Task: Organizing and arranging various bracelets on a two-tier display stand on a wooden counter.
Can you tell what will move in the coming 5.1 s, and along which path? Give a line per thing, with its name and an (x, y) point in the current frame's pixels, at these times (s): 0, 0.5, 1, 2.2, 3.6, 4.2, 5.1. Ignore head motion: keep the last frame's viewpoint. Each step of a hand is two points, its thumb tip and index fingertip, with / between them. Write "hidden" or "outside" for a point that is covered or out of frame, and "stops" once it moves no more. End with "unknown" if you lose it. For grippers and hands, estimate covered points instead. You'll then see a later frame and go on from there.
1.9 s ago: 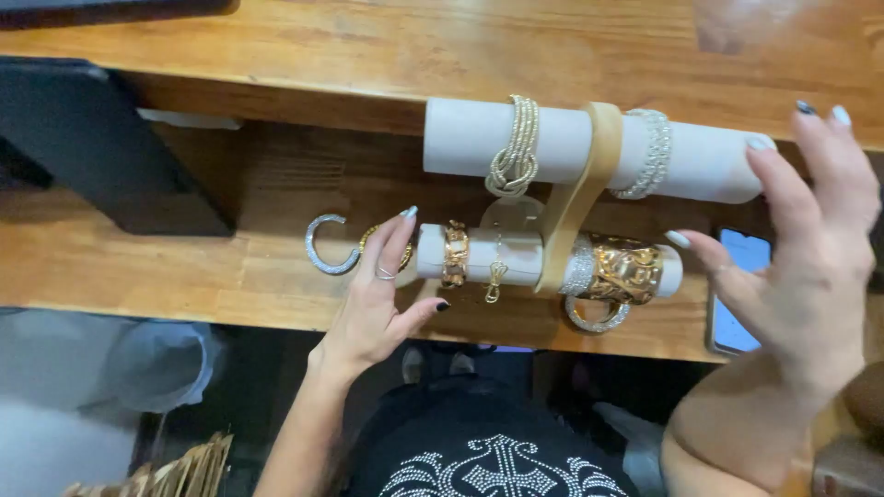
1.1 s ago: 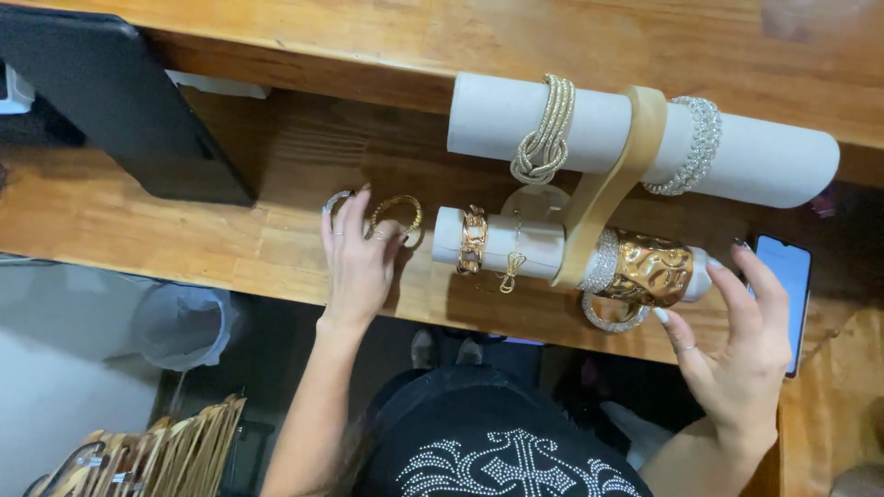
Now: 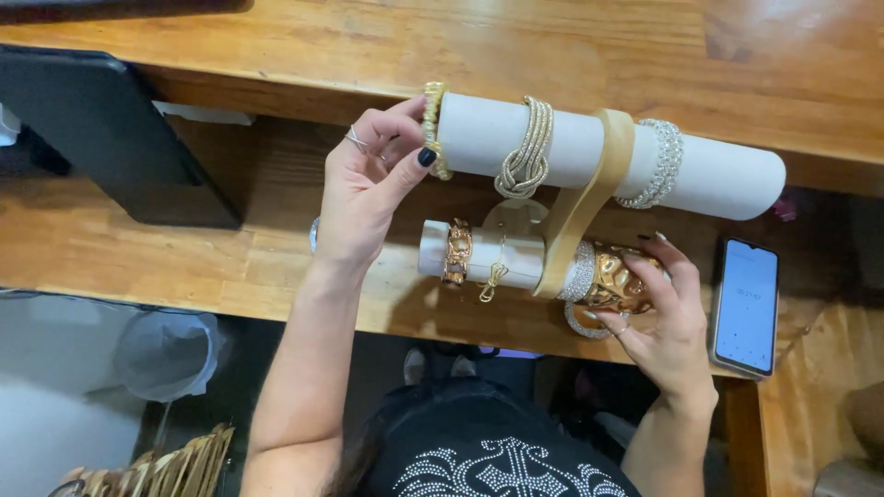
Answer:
gold beaded bracelet: (435, 131) (482, 139) (476, 141) (485, 141) stops
wide domed rhinestone bangle: (591, 319) (591, 319) (591, 319) (641, 322) (760, 176) (717, 168) (728, 175)
narrow silver rhinestone open cuff: (315, 235) (315, 235) (315, 235) (315, 235) (315, 235) (315, 235) (333, 243)
left hand: (430, 154)/(421, 145) (476, 167)/(483, 100) (458, 157)/(472, 94) (418, 275)/(396, 220) (437, 252)/(444, 209) (434, 253)/(445, 209) (347, 266)/(323, 223)
right hand: (602, 311)/(629, 259) (604, 312)/(629, 259) (600, 321)/(643, 251) (650, 322)/(649, 314) (683, 206)/(789, 122) (686, 238)/(755, 112) (735, 286)/(797, 328)

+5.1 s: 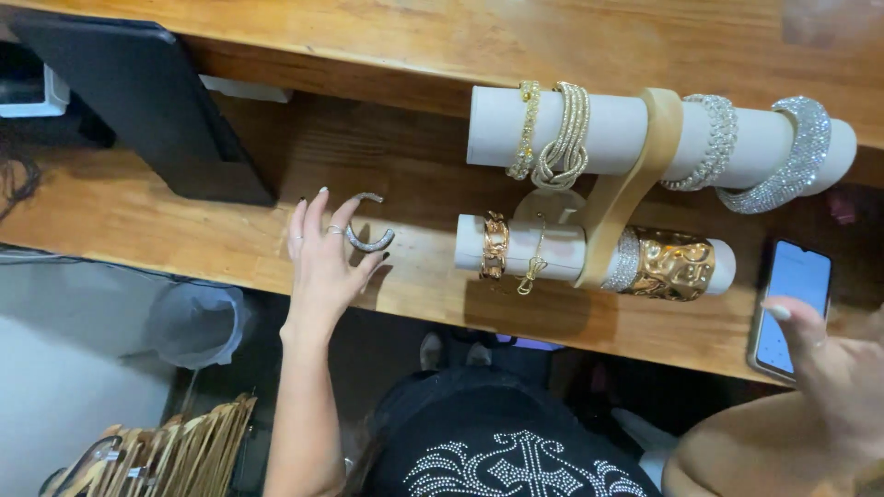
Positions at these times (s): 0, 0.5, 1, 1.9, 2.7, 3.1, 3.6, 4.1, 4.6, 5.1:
narrow silver rhinestone open cuff: (366, 224) (366, 223) (433, 253) (474, 224) (478, 219) (471, 219) (472, 228) (480, 230) (472, 227) (470, 236)
left hand: (377, 247)/(355, 203) (387, 245)/(355, 197) (421, 256)/(437, 211) (478, 240)/(475, 176) (488, 221)/(481, 165) (487, 231)/(481, 177) (498, 241)/(497, 203) (515, 248)/(511, 174) (510, 247)/(484, 163) (439, 218)/(439, 165)
right hand: (782, 289)/(847, 338) (688, 336)/(740, 297) (633, 319)/(661, 275) (626, 288)/(621, 268) (624, 297)/(633, 264) (648, 305)/(669, 265) (651, 300)/(672, 260) (648, 298)/(666, 261) (640, 304)/(667, 254) (653, 322)/(762, 254)

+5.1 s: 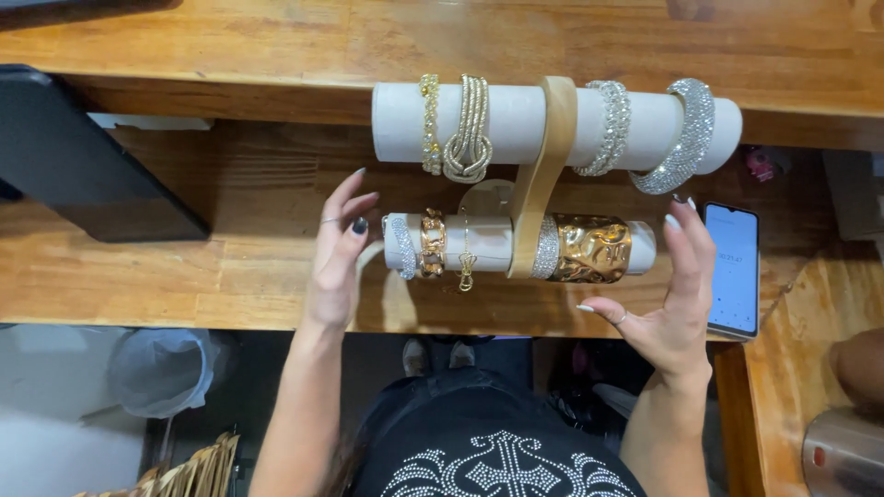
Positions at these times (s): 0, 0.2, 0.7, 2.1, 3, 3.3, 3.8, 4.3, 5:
narrow silver rhinestone open cuff: (401, 244) (401, 244) (401, 244) (317, 238) (304, 248) stops
wide hammered gold cuff: (591, 248) (591, 248) (591, 248) (590, 253) (614, 251) (684, 263) (665, 247) (654, 228) (654, 228)
flat rhinestone band bracelet: (546, 247) (546, 247) (546, 247) (546, 247) (546, 247) (546, 247) (546, 247) (546, 247) (619, 252)
left hand: (364, 232)/(362, 178) (386, 258)/(371, 202) (406, 280)/(369, 201) (317, 242)/(298, 216) (424, 280)/(421, 227) (406, 276)/(413, 225) (443, 300)/(428, 217) (431, 287)/(439, 231) (427, 272)/(440, 227)
right hand: (587, 303)/(667, 225) (576, 300)/(630, 228) (564, 293)/(602, 226) (561, 280)/(580, 225) (574, 276)/(607, 224) (653, 282)/(710, 238) (625, 257)/(683, 231) (631, 323)/(668, 308) (591, 275)/(621, 226)

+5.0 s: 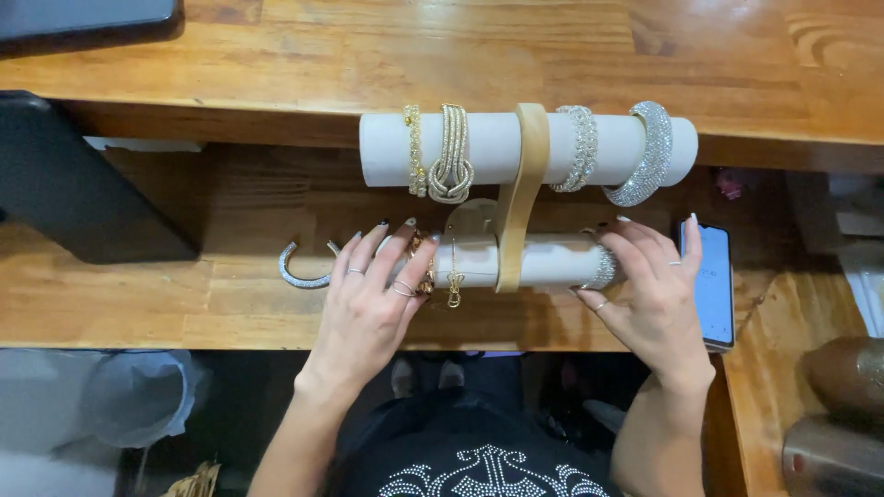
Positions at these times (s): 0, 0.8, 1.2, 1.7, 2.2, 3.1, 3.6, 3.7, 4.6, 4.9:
wide domed rhinestone bangle: (649, 155) (649, 155) (649, 155) (649, 155) (649, 155) (649, 155) (665, 179) (667, 178) (733, 292) (620, 336)
flat rhinestone band bracelet: (602, 265) (599, 299) stops
gold chain-link bangle: (423, 265) (423, 265) (423, 265) (394, 272) (351, 257) (361, 264) stops
left hand: (418, 287)/(431, 243) (435, 306)/(434, 241) (439, 302)/(442, 243) (413, 286)/(412, 233) (373, 285)/(350, 223) (379, 294)/(339, 234) (447, 214)/(440, 104) (445, 205)/(455, 89) (443, 201)/(437, 99) (432, 203)/(422, 97)
right hand: (577, 288)/(603, 241) (586, 308)/(621, 291) (603, 306)/(648, 279) (545, 289)/(549, 243) (548, 289)/(553, 243) (593, 291)/(612, 258) (623, 218)/(672, 120) (622, 216)/(669, 119) (705, 294)/(770, 262) (604, 343)/(644, 316)

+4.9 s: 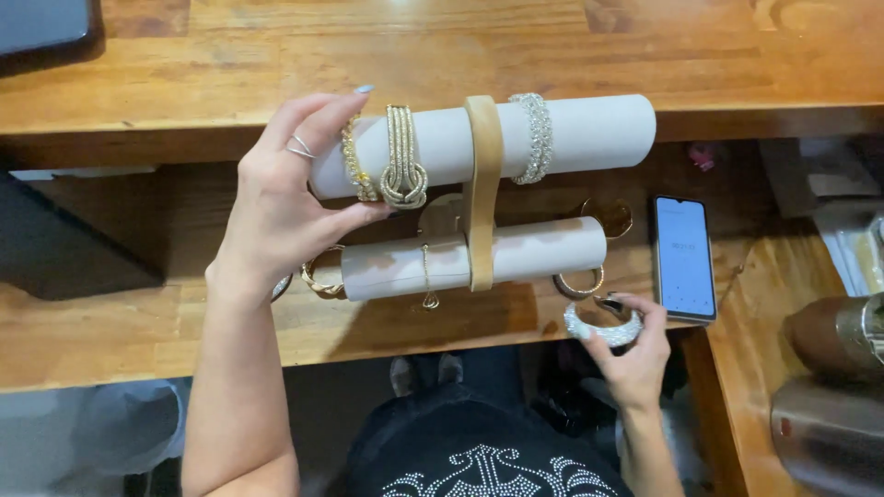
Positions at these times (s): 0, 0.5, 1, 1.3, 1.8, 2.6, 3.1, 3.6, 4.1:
gold beaded bracelet: (354, 157) (354, 165) (354, 171) (305, 174) (259, 238) (278, 240) stops
wide domed rhinestone bangle: (602, 322) (586, 284) (580, 292) stops
thin gold bow bangle: (428, 279) (428, 279) (428, 279) (428, 279) (428, 279) (428, 279) (428, 279) (394, 294) (283, 277)
left hand: (390, 208)/(363, 100) (388, 212)/(366, 113) (391, 210)/(366, 122) (363, 207)/(317, 123) (306, 254)/(246, 210) (305, 245)/(277, 238) (431, 311)/(435, 290) (424, 304)/(387, 242) (308, 294)/(263, 240)
right hand: (586, 330)/(624, 298) (572, 294)/(632, 256) (463, 203)/(481, 116) (473, 189)/(491, 115) (480, 194)/(497, 131) (602, 228)/(604, 226) (532, 280)/(550, 243) (509, 322)/(517, 240) (507, 312)/(520, 243)

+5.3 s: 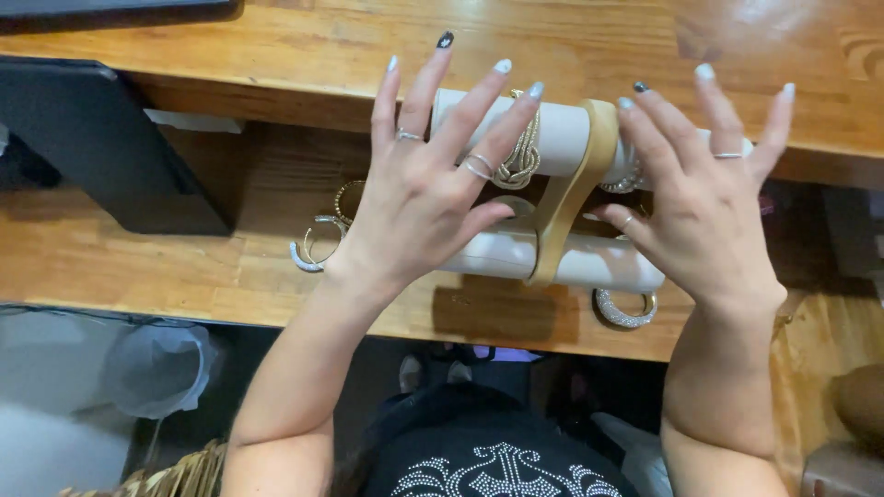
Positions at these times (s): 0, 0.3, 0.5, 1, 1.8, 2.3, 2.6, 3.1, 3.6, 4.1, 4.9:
silver crystal beaded bracelet: (626, 166) (652, 156) (688, 151) (792, 160) (640, 257) (648, 244) hidden hidden hidden hidden hidden
gold multi-strand knot bracelet: (519, 149) (508, 145) (497, 143) (490, 147) (493, 142) (493, 142) (452, 132) (361, 140) (357, 266) (501, 313) (648, 271)
left hand: (505, 213)/(526, 112) (481, 158)/(503, 111) (466, 154)/(491, 110) (452, 155)/(486, 110) (495, 214)/(489, 120) (507, 189)/(550, 121) (467, 164)/(472, 99) (375, 163)/(347, 106) (402, 284)/(370, 213) (503, 386)/(517, 301) (427, 284)/(419, 229)
right hand: (592, 205)/(633, 105) (608, 191)/(641, 114) (631, 192)/(686, 112) (739, 194)/(808, 119) (644, 292)/(661, 257) (599, 229)/(666, 152) (536, 195)/(572, 117) (547, 188)/(579, 117) (583, 282)/(607, 250) (509, 357)/(517, 330) (669, 282)/(664, 259)

